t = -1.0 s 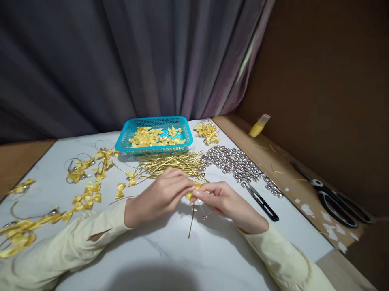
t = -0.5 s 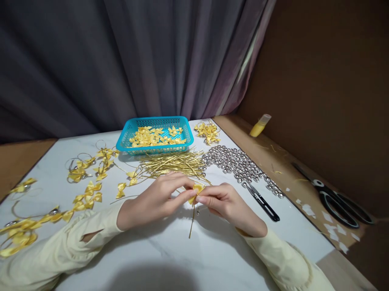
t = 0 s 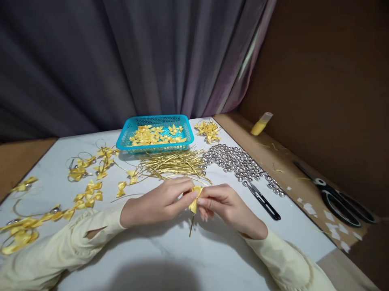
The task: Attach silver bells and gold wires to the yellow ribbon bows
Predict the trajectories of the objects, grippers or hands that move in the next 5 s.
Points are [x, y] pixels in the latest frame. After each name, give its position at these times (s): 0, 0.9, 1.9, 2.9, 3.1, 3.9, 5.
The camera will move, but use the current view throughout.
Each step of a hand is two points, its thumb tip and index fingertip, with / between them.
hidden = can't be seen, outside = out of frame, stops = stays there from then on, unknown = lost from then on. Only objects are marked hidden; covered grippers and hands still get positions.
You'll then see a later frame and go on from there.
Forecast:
left hand: [199, 193]/[190, 206] [193, 192]/[192, 201] [195, 186]/[189, 200] [198, 190]/[187, 204] [195, 188]/[188, 203] [196, 185]/[191, 204] [195, 193]/[191, 204]
right hand: [196, 199]/[202, 218] [200, 195]/[199, 202] [207, 199]/[200, 205] [200, 202]/[202, 215] [200, 204]/[211, 215] [206, 200]/[210, 215] [205, 198]/[212, 214]

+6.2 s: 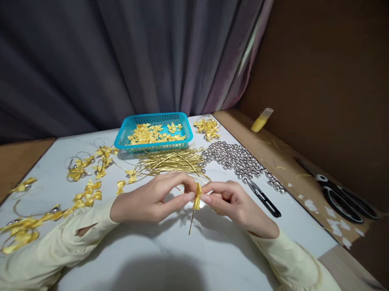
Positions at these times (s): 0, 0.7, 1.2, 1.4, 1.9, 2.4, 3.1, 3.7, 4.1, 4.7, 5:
yellow ribbon bow with gold wire and silver bell: [198, 195] [198, 195] [195, 192] [195, 193] [197, 193] [199, 193] [194, 192] [193, 196] [195, 197] [192, 202] [190, 208]
left hand: [191, 195]/[196, 196] [189, 195]/[191, 201] [189, 190]/[189, 200] [192, 189]/[189, 200] [194, 188]/[190, 199] [193, 190]/[190, 200] [188, 189]/[184, 202] [188, 192]/[191, 200] [185, 193]/[188, 200] [186, 198]/[180, 211] [187, 201]/[181, 216]
right hand: [200, 196]/[199, 206] [201, 196]/[197, 204] [198, 194]/[201, 194] [201, 196]/[203, 196] [207, 198]/[200, 194] [210, 197]/[198, 196] [203, 195]/[192, 196] [200, 199]/[191, 202] [203, 199]/[195, 202] [198, 203]/[191, 207] [196, 208]/[189, 212]

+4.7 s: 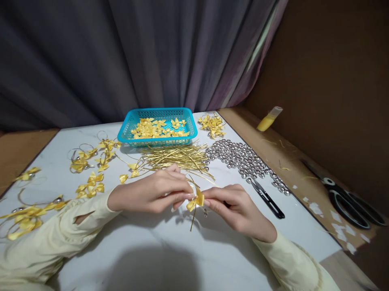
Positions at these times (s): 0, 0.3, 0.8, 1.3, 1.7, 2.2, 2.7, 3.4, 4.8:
yellow ribbon bow with gold wire and silver bell: [196, 200] [194, 206] [196, 199] [199, 201] [197, 204] [202, 203] [201, 197] [206, 191] [199, 193]
left hand: [190, 196]/[184, 209] [192, 199]/[185, 214] [192, 196]/[190, 205] [192, 196]/[192, 204] [191, 199]/[194, 207] [193, 201]/[190, 208] [195, 193]/[193, 202] [196, 182]/[191, 176] [196, 190]/[190, 200]
right hand: [203, 201]/[195, 204] [201, 206]/[193, 210] [204, 202]/[198, 207] [205, 201]/[202, 204] [204, 205]/[200, 211] [204, 203]/[200, 210] [207, 199]/[200, 202] [208, 187]/[206, 196] [209, 187]/[202, 176]

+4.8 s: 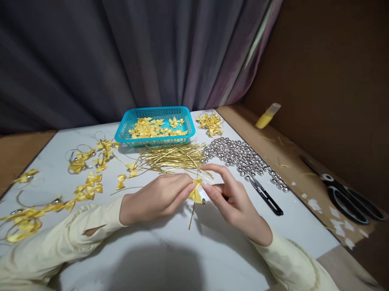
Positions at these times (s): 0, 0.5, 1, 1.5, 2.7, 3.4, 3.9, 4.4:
right hand: [205, 185]/[198, 175] [202, 189]/[191, 182] [201, 191]/[188, 190] [204, 190]/[192, 189] [204, 191]/[197, 194] [207, 193]/[199, 197] [210, 194]/[200, 205] [207, 191]/[196, 198]

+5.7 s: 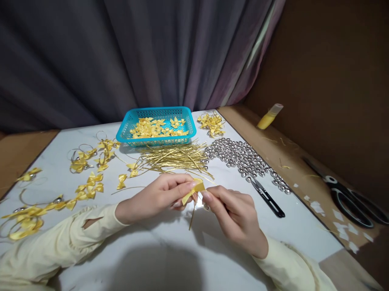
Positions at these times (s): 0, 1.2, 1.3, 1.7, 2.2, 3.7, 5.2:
left hand: [198, 183]/[188, 202] [200, 183]/[190, 196] [199, 184]/[191, 195] [197, 194]/[191, 197] [198, 201]/[180, 205] [198, 181]/[199, 182] [190, 192]/[181, 208]
right hand: [207, 196]/[201, 207] [206, 198]/[200, 201] [206, 200]/[200, 202] [206, 199]/[206, 210] [207, 203]/[206, 215] [211, 202]/[216, 219] [207, 206]/[216, 224]

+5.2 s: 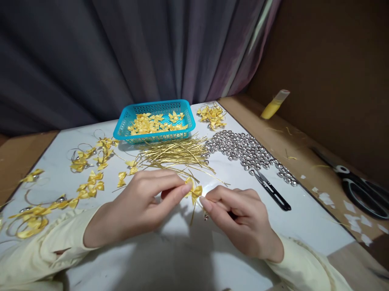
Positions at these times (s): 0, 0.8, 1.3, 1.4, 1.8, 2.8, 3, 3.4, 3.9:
yellow ribbon bow with gold wire and silver bell: [194, 191] [192, 196] [193, 196] [194, 196] [194, 197] [183, 185] [179, 190] [182, 185] [180, 186]
left hand: [187, 189]/[178, 205] [187, 186]/[180, 202] [186, 189]/[182, 201] [186, 189]/[182, 202] [186, 189]/[182, 203] [180, 170]/[172, 190] [180, 175]/[180, 194] [184, 175]/[183, 184] [178, 190]/[182, 180]
right hand: [205, 202]/[215, 221] [205, 208]/[209, 224] [207, 204]/[213, 224] [208, 206]/[212, 225] [208, 212]/[210, 229] [191, 203]/[201, 190] [191, 199]/[197, 196] [190, 187]/[196, 194] [186, 191]/[190, 198]

